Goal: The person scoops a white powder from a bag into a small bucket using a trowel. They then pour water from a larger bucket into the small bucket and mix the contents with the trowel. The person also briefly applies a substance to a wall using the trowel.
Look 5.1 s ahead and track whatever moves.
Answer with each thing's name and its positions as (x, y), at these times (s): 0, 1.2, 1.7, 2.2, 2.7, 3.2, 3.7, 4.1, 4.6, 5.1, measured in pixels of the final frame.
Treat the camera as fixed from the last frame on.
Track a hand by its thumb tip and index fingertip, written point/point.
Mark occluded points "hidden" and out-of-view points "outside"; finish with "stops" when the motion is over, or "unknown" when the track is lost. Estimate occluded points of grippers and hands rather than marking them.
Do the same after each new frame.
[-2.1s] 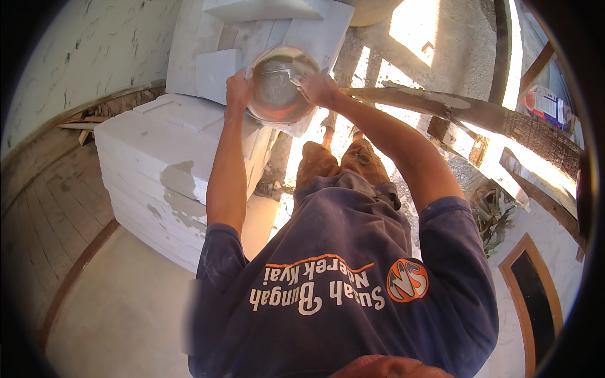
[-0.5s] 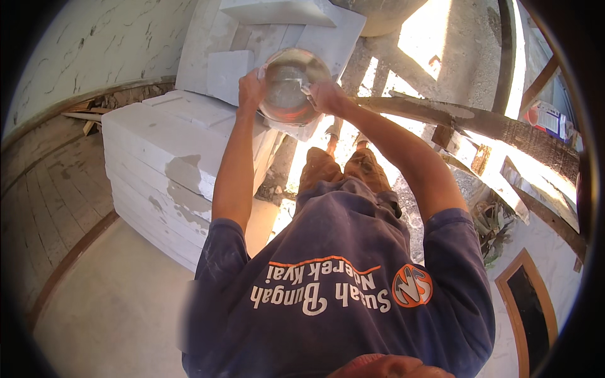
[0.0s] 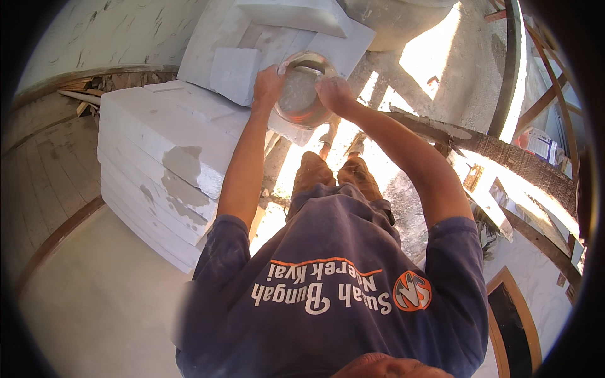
orange plastic bucket: (304, 90) (306, 92) (305, 87) (301, 84) (291, 86) (308, 86) (293, 87) (296, 86) (307, 83) (312, 83)
pointed metal trowel: (314, 72) (313, 67) (327, 92) (352, 88) (336, 117) (338, 135) (336, 127) (353, 75) (324, 95) (329, 69)
left hand: (285, 66)/(278, 74) (282, 68)/(277, 76) (281, 70)/(277, 73) (275, 68)/(269, 71) (257, 75)/(253, 80) (296, 59)/(289, 62) (278, 61)/(273, 66) (280, 60)/(275, 63) (290, 58)/(286, 60) (293, 56)/(293, 57)
right hand: (318, 92)/(321, 89) (322, 88)/(328, 82) (338, 85)/(346, 81) (361, 114)/(367, 105) (348, 140)/(351, 135) (358, 129)/(358, 135) (358, 120)/(357, 121) (362, 98)/(366, 92) (333, 94)/(339, 91) (338, 89)/(342, 78)

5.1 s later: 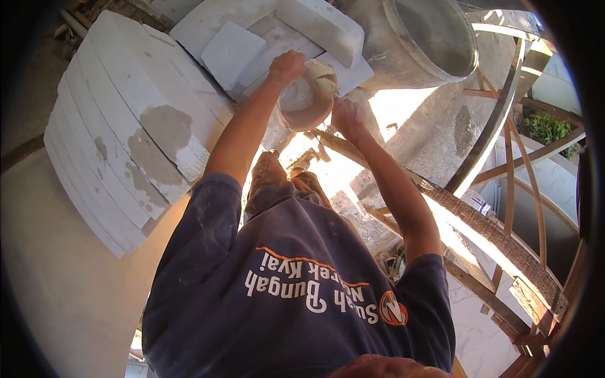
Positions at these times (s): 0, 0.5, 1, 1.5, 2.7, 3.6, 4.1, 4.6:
orange plastic bucket: (305, 95) (308, 99) (306, 96) (304, 95) (298, 89) (294, 93) (282, 90) (288, 92)
pointed metal trowel: (328, 90) (311, 92) (329, 97) (317, 105) (319, 82) (311, 90) (285, 83) (283, 102)
left hand: (303, 64)/(300, 65) (306, 66)/(302, 66) (304, 64)/(299, 64) (302, 65)/(299, 64) (296, 60)/(284, 64) (293, 63)/(282, 66) (282, 61)/(271, 64) (285, 65)/(273, 66)
right hand: (329, 111)/(335, 102) (319, 107)/(321, 99) (346, 108)/(342, 100) (322, 113)/(329, 110) (303, 103)/(307, 95) (306, 105)/(306, 94) (282, 101)/(285, 103) (285, 112)/(289, 108)

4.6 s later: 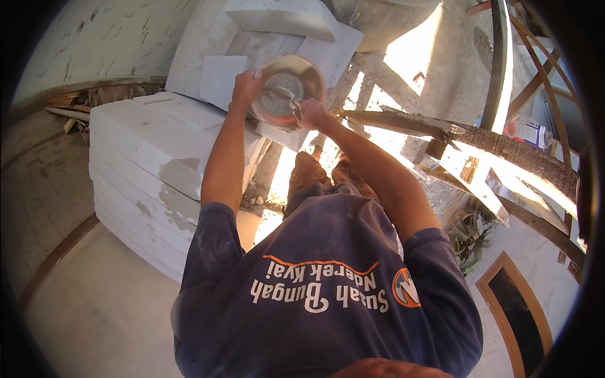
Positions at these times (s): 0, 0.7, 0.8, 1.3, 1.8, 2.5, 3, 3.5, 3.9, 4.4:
orange plastic bucket: (287, 91) (290, 90) (291, 88) (281, 92) (289, 86) (344, 147) (393, 242) (359, 266) (390, 248) (416, 278)
pointed metal trowel: (290, 100) (303, 74) (302, 80) (285, 86) (293, 85) (397, 202) (402, 268) (376, 278) (423, 248) (426, 286)
left hand: (270, 68)/(262, 74) (268, 64)/(264, 69) (271, 62)/(266, 68) (265, 66)/(259, 71) (262, 68)/(254, 78) (311, 136)/(314, 136) (390, 225)/(386, 220) (363, 216)/(363, 208) (333, 193)/(331, 187) (340, 199)/(339, 193)
right hand: (295, 109)/(299, 104) (299, 94)/(302, 92) (297, 98)/(300, 97) (299, 101)/(302, 100) (302, 96)/(304, 100) (375, 224)/(380, 221) (388, 267)/(382, 266) (369, 266)/(363, 267) (409, 245)/(406, 249) (420, 275)/(418, 276)

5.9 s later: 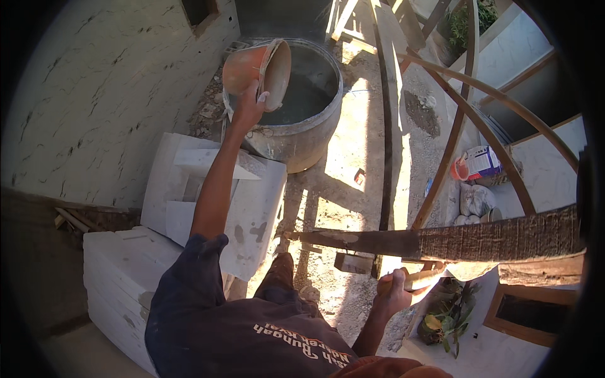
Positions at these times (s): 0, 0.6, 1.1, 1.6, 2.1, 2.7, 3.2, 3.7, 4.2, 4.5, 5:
orange plastic bucket: (257, 74) (280, 115) (282, 115) (284, 115) (284, 85) (287, 88) (264, 98) (276, 120) (300, 104) (298, 77) (285, 122)
left hand: (262, 94)/(256, 88) (290, 116)/(293, 110) (293, 132)/(296, 129) (292, 118)/(296, 116) (280, 97)/(282, 95) (263, 64)/(264, 70) (272, 113)/(270, 109) (291, 122)/(291, 118) (278, 102)/(278, 104) (271, 81)/(271, 81) (278, 113)/(280, 108)
right hand: (398, 268)/(429, 268) (402, 260)/(420, 281) (399, 269)/(412, 291) (386, 279)/(394, 300) (387, 280)/(392, 298) (392, 279)/(395, 293) (400, 292)/(399, 305) (406, 319)/(401, 330) (404, 303)/(398, 314) (404, 273)/(407, 287) (403, 275)/(409, 289)

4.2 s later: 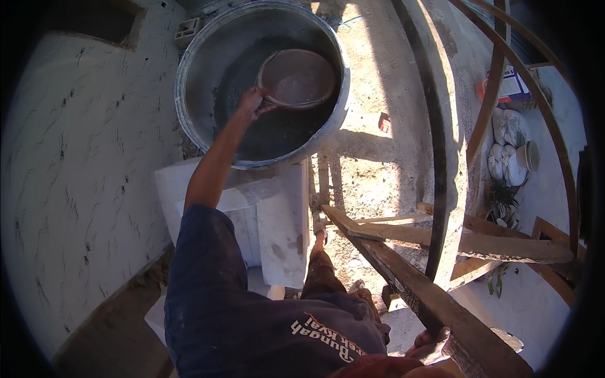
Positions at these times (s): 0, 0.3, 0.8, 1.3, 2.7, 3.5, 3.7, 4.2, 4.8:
orange plastic bucket: (297, 79) (280, 55) (287, 105) (303, 91) (290, 302) (349, 289) (352, 288) (363, 287) (431, 288)
pointed metal trowel: hidden hidden hidden hidden (467, 319) (473, 238) (462, 269) (465, 247) (436, 294)
left hand: (268, 89)/(268, 89) (245, 79)/(245, 74) (273, 97)/(274, 90) (278, 93)/(276, 95) (272, 333)/(275, 330) (329, 311)/(327, 312) (331, 310)/(329, 312) (340, 306)/(338, 307) (414, 307)/(411, 305)
right hand: (445, 331)/(440, 330) (448, 315)/(451, 314) (447, 314)/(453, 313) (447, 311)/(453, 312) (469, 325)/(461, 319) (452, 255)/(462, 249) (445, 280)/(452, 279) (449, 271)/(457, 263) (431, 303)/(425, 305)

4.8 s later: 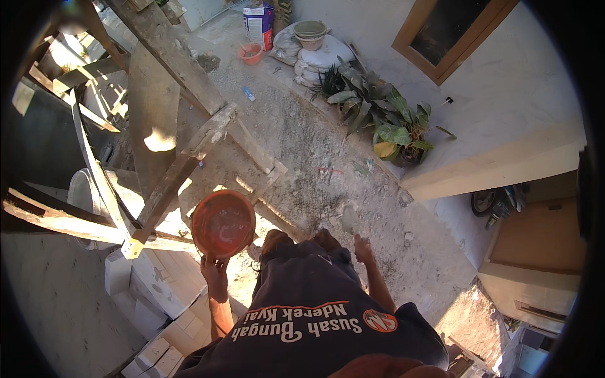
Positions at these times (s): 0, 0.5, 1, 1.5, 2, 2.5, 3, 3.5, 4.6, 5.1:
orange plastic bucket: (223, 224) (318, 123) (300, 64) (242, 43) (214, 30) (214, 18) (228, 17) (250, 29) (255, 6) (255, 6)
pointed metal trowel: (351, 224) (385, 192) (377, 106) (329, 51) (301, 33) (283, 53) (247, 42) (235, 34) (224, 39) (232, 29)
purple and white powder bag: (259, 26) (259, 26) (259, 26) (259, 26) (259, 26) (259, 26) (259, 26) (259, 26) (271, 17) (272, 13)
left hand: (213, 252)/(212, 253) (297, 130)/(294, 131) (284, 65)/(280, 67) (235, 43)/(233, 44) (208, 29)/(208, 30) (202, 17)/(200, 19) (216, 14)/(214, 14) (241, 25)/(243, 28) (266, 17)/(268, 17) (282, 8)/(283, 15)
right hand: (354, 237)/(354, 244) (386, 202)/(386, 215) (376, 112)/(383, 124) (330, 56)/(336, 61) (302, 35)/(307, 41) (277, 53)/(283, 61) (241, 42)/(240, 45) (225, 31)/(225, 34) (217, 35)/(215, 40) (222, 26)/(221, 30)

